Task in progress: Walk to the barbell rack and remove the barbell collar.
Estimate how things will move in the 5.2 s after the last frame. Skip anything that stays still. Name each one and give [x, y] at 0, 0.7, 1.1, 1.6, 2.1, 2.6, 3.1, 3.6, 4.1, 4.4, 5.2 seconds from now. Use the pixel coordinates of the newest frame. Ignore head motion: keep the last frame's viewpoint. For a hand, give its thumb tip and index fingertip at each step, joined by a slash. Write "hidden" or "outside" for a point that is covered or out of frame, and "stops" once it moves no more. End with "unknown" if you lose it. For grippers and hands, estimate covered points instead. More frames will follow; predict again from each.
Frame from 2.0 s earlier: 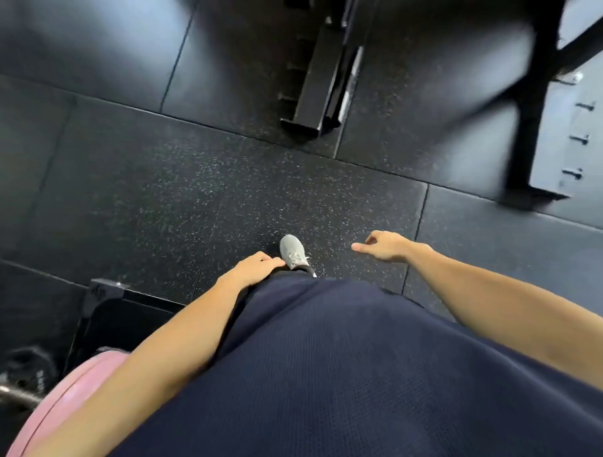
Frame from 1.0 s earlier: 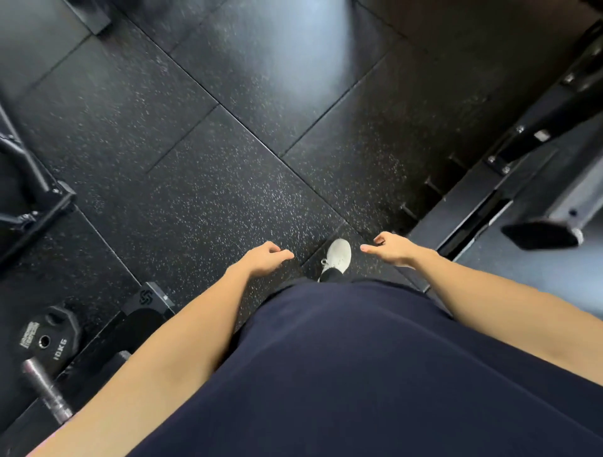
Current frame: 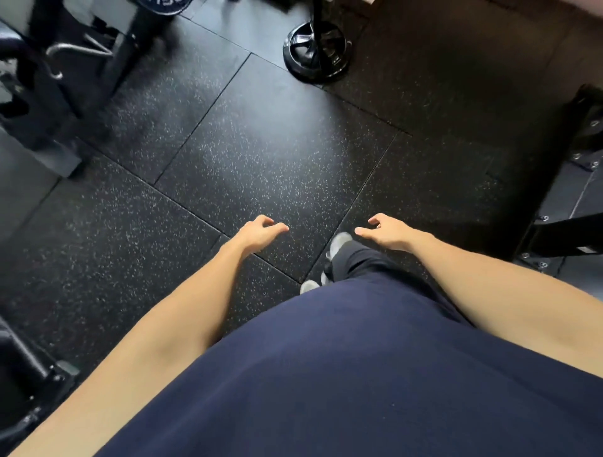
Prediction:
left hand: [288, 224]/[275, 224] [344, 47]/[333, 49] [405, 26]/[408, 29] [438, 37]/[458, 51] outside unknown
right hand: [353, 228]/[368, 221] [386, 76]/[399, 87] [424, 74]/[430, 101] [413, 80]/[419, 120] [553, 44]/[582, 94] unknown

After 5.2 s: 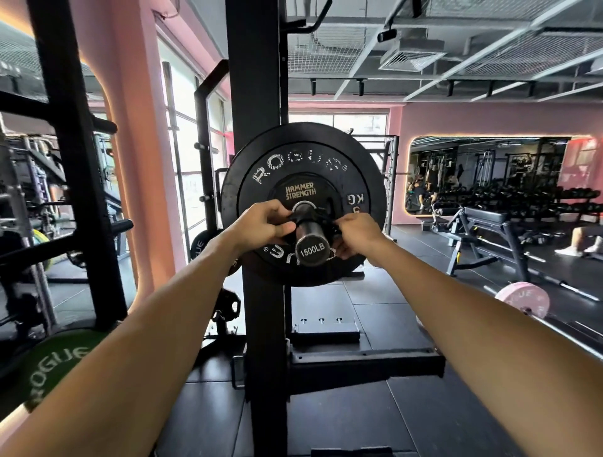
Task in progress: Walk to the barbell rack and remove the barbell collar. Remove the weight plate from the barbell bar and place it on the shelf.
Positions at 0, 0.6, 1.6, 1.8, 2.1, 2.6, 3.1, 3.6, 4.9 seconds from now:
black barbell collar: [313, 225] [337, 254] [449, 249] [447, 257] [441, 274] [428, 312] [419, 347] stops
left hand: [292, 226]/[289, 222] [310, 251]/[304, 239] [437, 237]/[428, 236] [434, 245]/[428, 245] [431, 264]/[425, 266] [420, 302]/[415, 305] [411, 335]/[409, 340] [409, 339]/[406, 344] [428, 356]/[410, 328]
right hand: [340, 224]/[330, 230] [389, 242]/[376, 243] [470, 249]/[472, 252] [465, 259]/[468, 262] [457, 275]/[459, 280] [439, 311]/[440, 315] [427, 343]/[431, 351] [428, 345]/[431, 351] [450, 368]/[457, 337]

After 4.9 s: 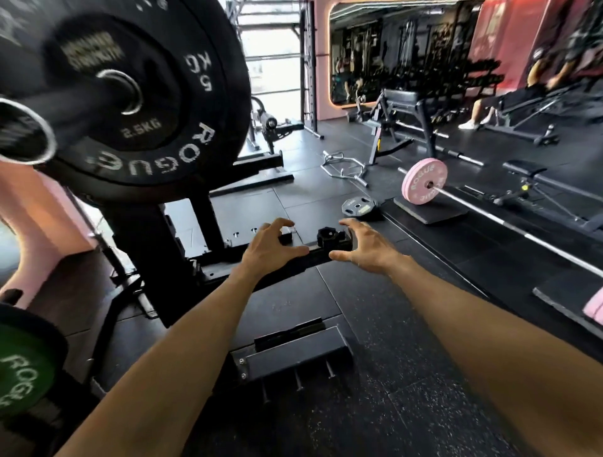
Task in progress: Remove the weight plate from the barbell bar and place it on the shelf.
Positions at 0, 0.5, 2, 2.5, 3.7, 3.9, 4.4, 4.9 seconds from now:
small black Hammer Strength 2.5 kg plate: [113, 92] [113, 92] [115, 90] [79, 111] hidden hidden hidden hidden
left hand: [307, 249]/[291, 224] [200, 269]/[171, 228] [68, 103]/[42, 77] [2, 116]/outside unknown
right hand: [329, 256]/[339, 222] [257, 292]/[270, 225] [158, 82]/[168, 58] [136, 91]/[159, 65] unknown

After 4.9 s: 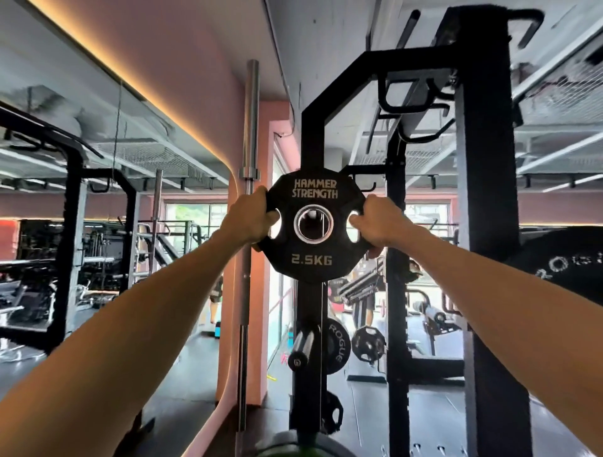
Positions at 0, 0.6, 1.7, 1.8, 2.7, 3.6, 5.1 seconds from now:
small black Hammer Strength 2.5 kg plate: [314, 224] [300, 202] [311, 215] stops
left hand: [273, 211]/[265, 204] [271, 189]/[266, 183] [289, 207]/[284, 202] [289, 207]/[283, 203] [301, 282]/[287, 260] [472, 364]/[405, 296] outside/[601, 271]
right hand: [355, 215]/[365, 225] [329, 192]/[337, 204] [332, 210]/[340, 211] [332, 211]/[341, 211] [342, 290]/[352, 266] [543, 367]/[525, 299] outside

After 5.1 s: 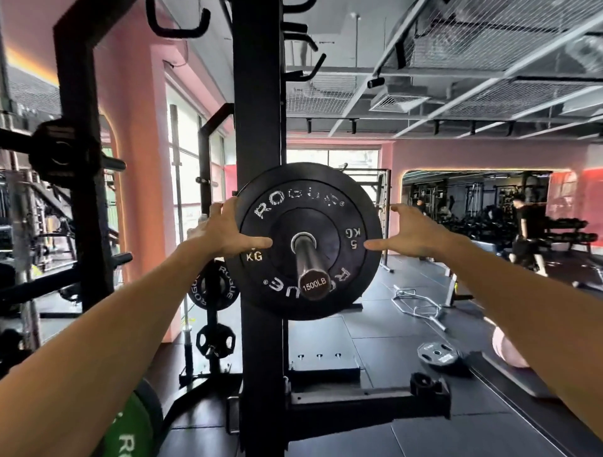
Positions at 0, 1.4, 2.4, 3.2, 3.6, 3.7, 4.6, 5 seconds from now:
large black Rogue 5 kg plate: [304, 241] [306, 251] [174, 268] outside outside outside [32, 294] [67, 279]
left hand: [272, 243]/[237, 199] [267, 233]/[226, 201] outside outside outside outside outside [11, 260]/outside
right hand: [361, 244]/[389, 207] [351, 234]/[385, 206] [230, 227]/[338, 143] outside outside/[32, 211] outside/[46, 220] [27, 276]/[106, 243] [75, 265]/[129, 241]

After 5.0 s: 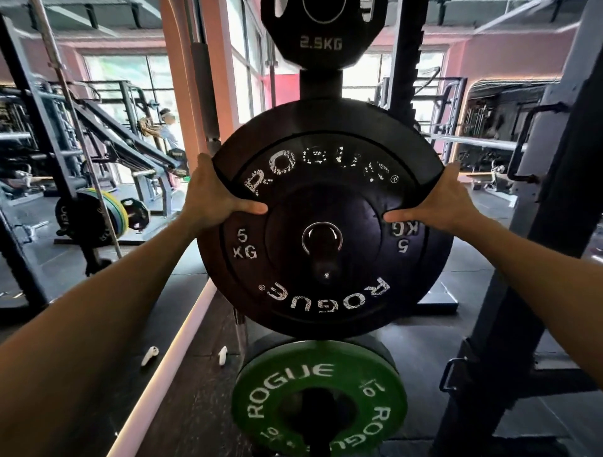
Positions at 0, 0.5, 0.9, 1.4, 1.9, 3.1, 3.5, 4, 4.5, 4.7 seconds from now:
large black Rogue 5 kg plate: [323, 232] [320, 217] [320, 215] [315, 222] stops
left hand: [269, 205]/[221, 161] [273, 192]/[234, 156] [266, 200]/[226, 158] [284, 250]/[262, 197] [363, 326]/[286, 232] unknown
right hand: [383, 214]/[432, 173] [371, 205]/[406, 164] [377, 208]/[418, 167] [414, 232]/[421, 188] [502, 284]/[484, 196] unknown

